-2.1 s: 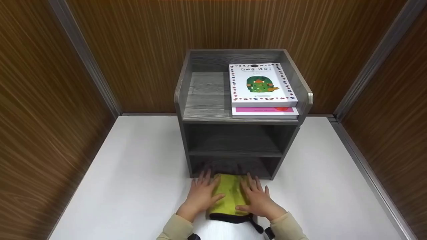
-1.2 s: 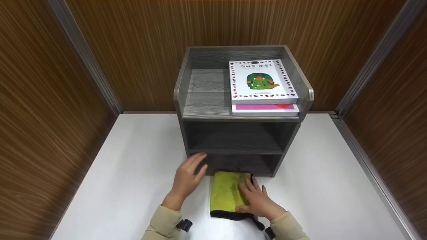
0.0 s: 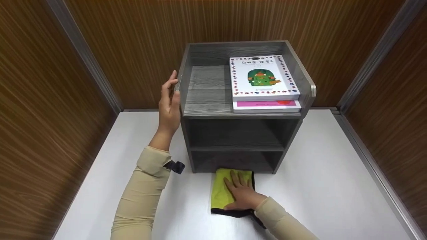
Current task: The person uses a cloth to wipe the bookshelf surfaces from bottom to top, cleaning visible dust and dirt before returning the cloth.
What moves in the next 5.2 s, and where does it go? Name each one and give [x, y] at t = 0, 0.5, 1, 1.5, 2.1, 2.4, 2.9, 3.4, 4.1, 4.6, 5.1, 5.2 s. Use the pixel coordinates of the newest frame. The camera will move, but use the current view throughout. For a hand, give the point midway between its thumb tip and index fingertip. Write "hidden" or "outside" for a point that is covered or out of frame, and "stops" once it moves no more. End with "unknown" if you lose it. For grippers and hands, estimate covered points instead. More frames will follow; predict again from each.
yellow-green cloth with black trim: [233, 191] [232, 192] [229, 188] [233, 165] [214, 169] [214, 169] [214, 164] [228, 163] [232, 162] [236, 162] [218, 163] [215, 163]
right hand: [229, 191] [226, 193] [228, 185] [238, 164] [212, 168] [206, 164] [206, 159] [221, 154] unknown

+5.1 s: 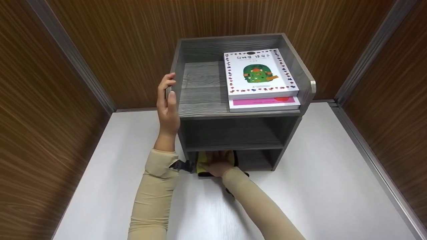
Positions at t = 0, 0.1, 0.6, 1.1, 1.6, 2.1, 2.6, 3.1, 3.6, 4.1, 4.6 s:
yellow-green cloth with black trim: [216, 162] [213, 162] [213, 162] [231, 161] [248, 159] [248, 159] [238, 160] [223, 161] [212, 162] [214, 162] [232, 160]

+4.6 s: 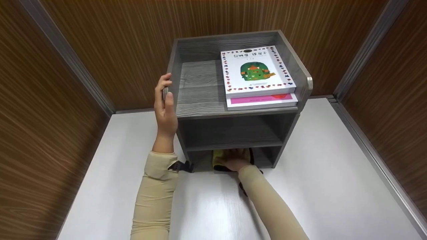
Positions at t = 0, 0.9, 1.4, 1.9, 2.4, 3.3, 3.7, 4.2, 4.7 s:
yellow-green cloth with black trim: [232, 159] [248, 156] [240, 157] [226, 159] [212, 162] [219, 162] [237, 159] [249, 157] [249, 157]
right hand: [221, 150] [240, 148] [231, 148] [216, 149] [203, 154] [209, 155] [227, 151] [242, 148] [242, 148]

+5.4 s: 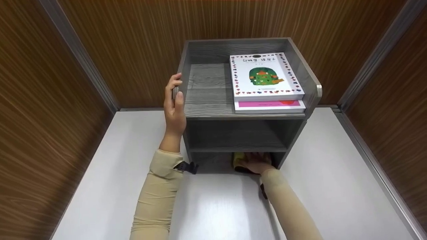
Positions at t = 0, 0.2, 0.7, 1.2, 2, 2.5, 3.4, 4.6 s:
yellow-green cloth with black trim: [252, 161] [252, 162] [241, 162] [222, 163] [230, 161] [245, 160] [248, 160] [214, 164]
right hand: [245, 152] [244, 152] [232, 152] [214, 154] [222, 152] [237, 149] [242, 149] [205, 157]

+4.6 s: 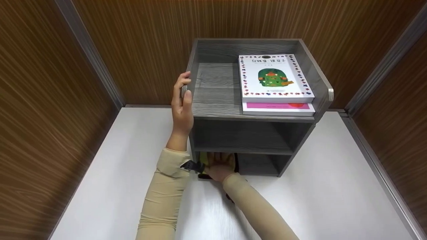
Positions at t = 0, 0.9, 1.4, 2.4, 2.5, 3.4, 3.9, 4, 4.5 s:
yellow-green cloth with black trim: [218, 164] [231, 164] [248, 163] [252, 163] [248, 164] [218, 165] [218, 165] [219, 166] [242, 162]
right hand: [209, 156] [221, 156] [240, 153] [243, 153] [240, 153] [210, 157] [209, 157] [210, 156] [233, 152]

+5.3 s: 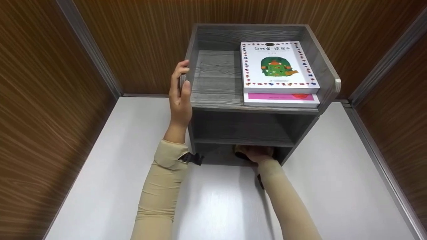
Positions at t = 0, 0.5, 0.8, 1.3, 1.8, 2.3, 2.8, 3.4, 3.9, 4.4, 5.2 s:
yellow-green cloth with black trim: [252, 153] [241, 152] [235, 152] [221, 153] [217, 154] [231, 155] [252, 154] [254, 154] [237, 156] [218, 155] [205, 154]
right hand: [249, 139] [235, 141] [226, 144] [213, 144] [209, 145] [223, 145] [245, 144] [247, 143] [227, 146] [214, 145] [206, 140]

